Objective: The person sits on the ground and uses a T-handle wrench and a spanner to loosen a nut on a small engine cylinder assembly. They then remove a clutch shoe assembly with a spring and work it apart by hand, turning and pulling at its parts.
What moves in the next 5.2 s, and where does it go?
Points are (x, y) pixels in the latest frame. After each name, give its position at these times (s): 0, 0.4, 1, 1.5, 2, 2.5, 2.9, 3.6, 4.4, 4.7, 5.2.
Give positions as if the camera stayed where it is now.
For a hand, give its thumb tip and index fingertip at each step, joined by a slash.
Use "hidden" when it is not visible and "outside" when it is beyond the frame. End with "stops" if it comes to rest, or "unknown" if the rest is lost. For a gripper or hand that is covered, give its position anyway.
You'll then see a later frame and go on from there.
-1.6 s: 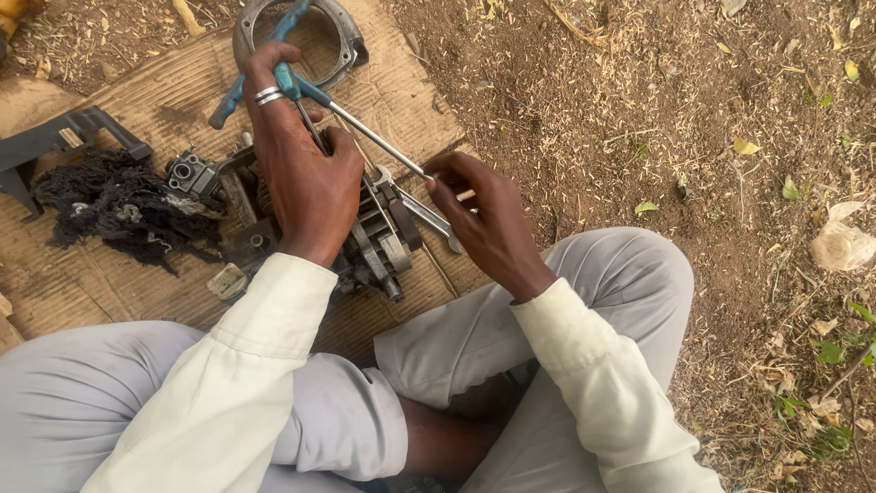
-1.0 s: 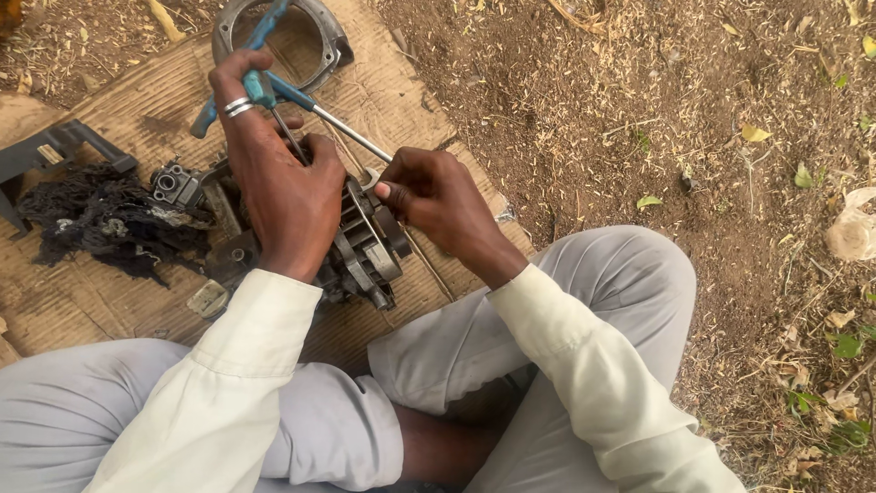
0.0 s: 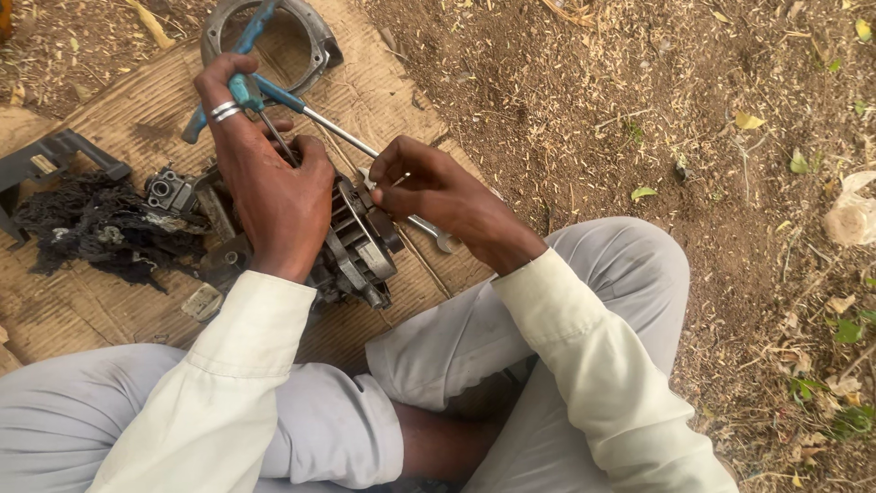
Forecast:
right hand: (368, 189)/(370, 186) (361, 196)/(358, 187) (375, 203)/(368, 191) (374, 204)/(369, 193) (375, 202)/(368, 190) (374, 197)/(369, 191) (371, 199)/(373, 198) (371, 189)/(381, 200) (373, 203)/(376, 205) (374, 191)/(382, 204) (373, 189)/(381, 200)

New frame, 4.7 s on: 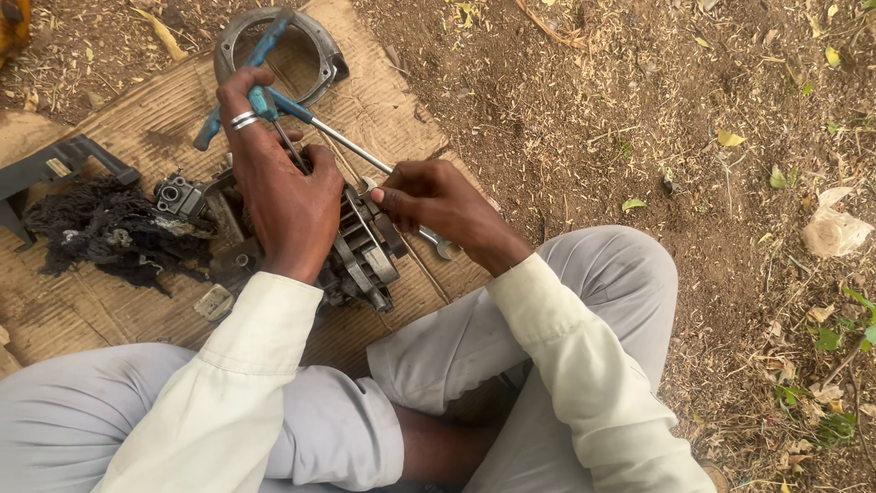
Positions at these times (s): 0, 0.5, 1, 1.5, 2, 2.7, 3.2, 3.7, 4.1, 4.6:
right hand: (377, 201)/(384, 213) (376, 198)/(383, 209) (382, 200)/(382, 202) (390, 208)/(379, 195) (385, 214)/(378, 197) (379, 197)/(384, 208) (390, 211)/(383, 198) (380, 205)/(382, 205) (377, 200)/(381, 203) (383, 203)/(384, 209)

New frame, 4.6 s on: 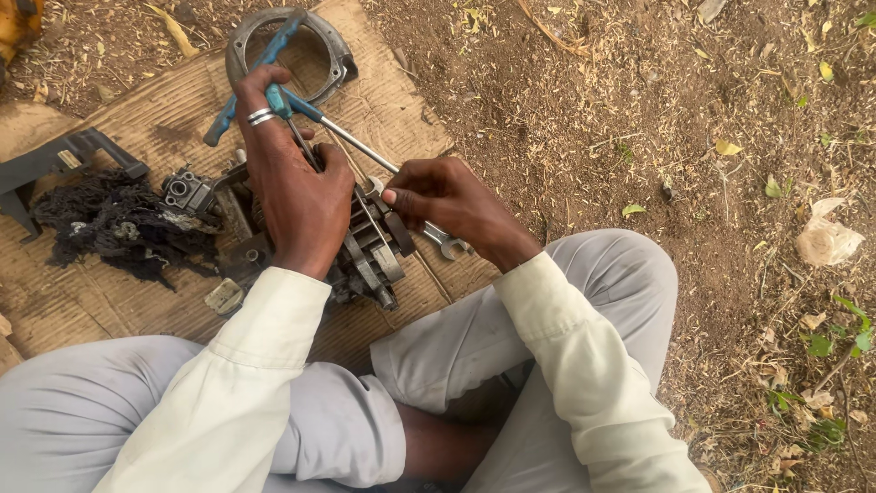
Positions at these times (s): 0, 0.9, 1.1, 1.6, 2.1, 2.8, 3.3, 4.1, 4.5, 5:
right hand: (389, 204)/(390, 210) (397, 213)/(382, 195) (400, 212)/(381, 196) (398, 209)/(383, 197) (397, 202)/(384, 195) (392, 204)/(381, 197) (402, 210)/(388, 195) (385, 197)/(390, 204) (390, 186)/(393, 206) (397, 194)/(390, 195)

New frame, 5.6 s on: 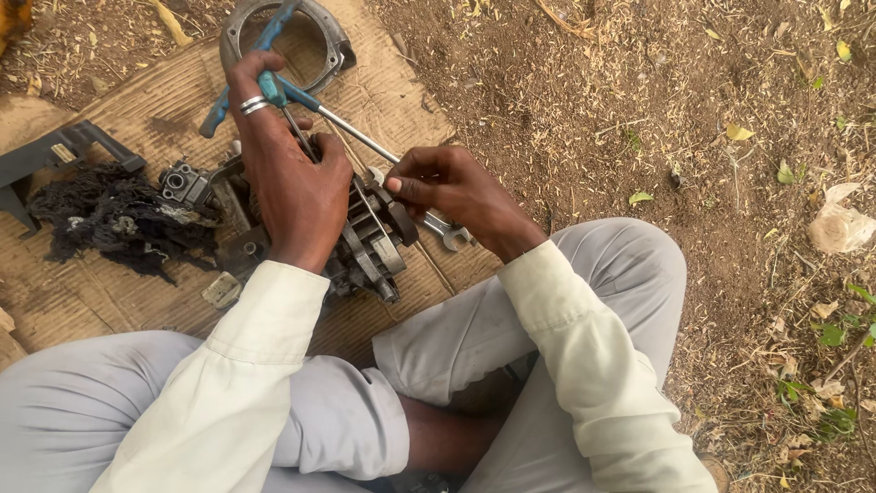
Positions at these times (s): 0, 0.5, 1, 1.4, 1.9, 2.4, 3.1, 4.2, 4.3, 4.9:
teal T-handle hex key: (279, 100) (279, 101) (277, 101) (277, 101) (278, 100) (280, 98) (249, 124) (236, 151) (236, 151) (245, 147)
short dark bolt: (396, 190) (394, 201) (394, 206) (401, 198) (442, 180) (474, 194) (456, 246) (466, 319) (467, 319) (480, 326)
left hand: (322, 140)/(282, 70) (319, 140)/(283, 70) (322, 139)/(282, 72) (318, 144)/(283, 77) (323, 139)/(283, 73) (328, 138)/(285, 74) (314, 163)/(255, 96) (314, 195)/(228, 125) (315, 195)/(232, 125) (327, 190)/(248, 123)
right hand: (394, 189)/(391, 192) (394, 209)/(386, 205) (398, 220)/(394, 209) (402, 196)/(390, 194) (432, 180)/(427, 173) (477, 198)/(468, 192) (452, 263)/(445, 237) (485, 324)/(480, 298) (494, 328)/(478, 303) (504, 312)/(471, 311)

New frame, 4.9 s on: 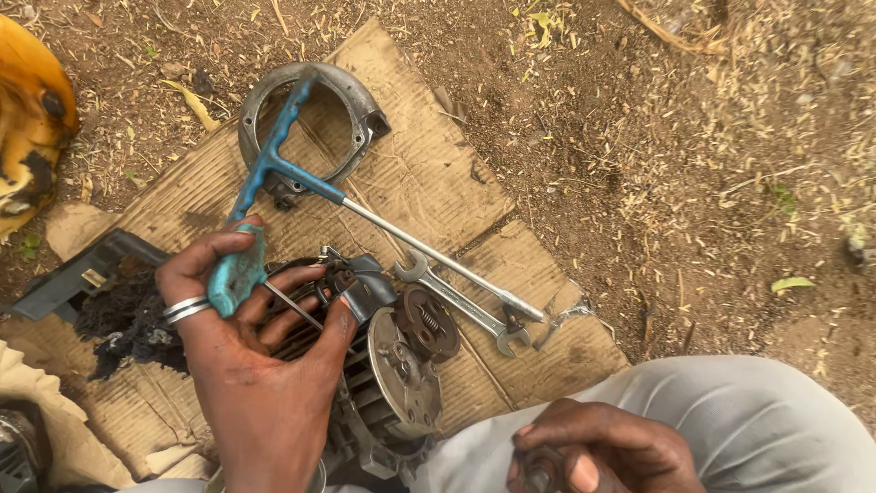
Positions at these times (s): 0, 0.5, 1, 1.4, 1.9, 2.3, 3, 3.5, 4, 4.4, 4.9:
teal T-handle hex key: (246, 275) (260, 265) (260, 262) (263, 263) (265, 258) (276, 248) hidden hidden hidden hidden hidden
small engine block with flywheel: (339, 367) (333, 370) (317, 374) (317, 372) (313, 375) (305, 370) (311, 293) (274, 301) (250, 319) (229, 334) (256, 318)
short dark bolt: (542, 471) (532, 434) (524, 413) (513, 383) (534, 357) (526, 308) hidden hidden hidden hidden hidden
left hand: (348, 306)/(249, 245) (361, 288)/(263, 223) (358, 274)/(269, 219) (355, 272)/(269, 221) (361, 266)/(275, 214) (376, 258)/(287, 203) (428, 189)/(326, 111) (369, 159)/(285, 81) unknown
right hand: (575, 460)/(532, 440) (571, 430)/(544, 418) (551, 401)/(523, 393) (547, 397)/(508, 358) (537, 390)/(533, 359) (528, 323)/(517, 311) (564, 240)/(555, 210) outside outside outside (244, 396)/(199, 410)

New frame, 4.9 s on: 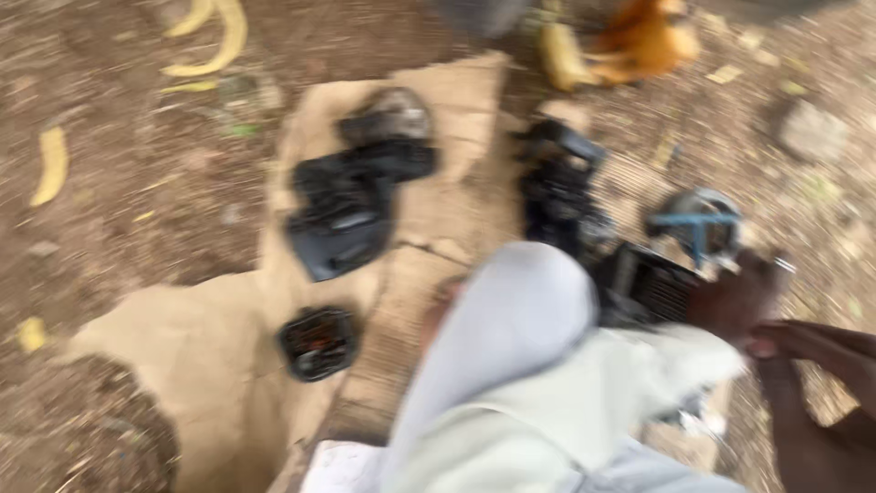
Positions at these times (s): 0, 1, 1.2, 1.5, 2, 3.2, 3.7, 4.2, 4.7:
teal T-handle hex key: hidden (702, 274) (705, 277) (707, 280) (705, 280) (759, 294) stops
small engine block with flywheel: (646, 290) (670, 357) (672, 357) (668, 352) (667, 348) (667, 339) stops
round clutch shoe assembly with spring: hidden (651, 363) (644, 363) (734, 377) (855, 439) (823, 411) (805, 410) (802, 406) (791, 441)
left hand: (776, 299)/(779, 226) (674, 323)/(731, 265) (680, 325)/(730, 263) (682, 326)/(730, 263) (683, 326)/(723, 264) (826, 402)/(778, 398) (830, 398)/(768, 399) (814, 393)/(757, 390) (792, 421)/(750, 435)
right hand: (739, 344)/(744, 334) (628, 395)/(657, 331) (615, 384)/(651, 335) (688, 394)/(732, 346) outside/(829, 381) (765, 406)/(807, 386) (746, 398)/(785, 399) (790, 412)/(783, 404) (847, 447)/(770, 451)

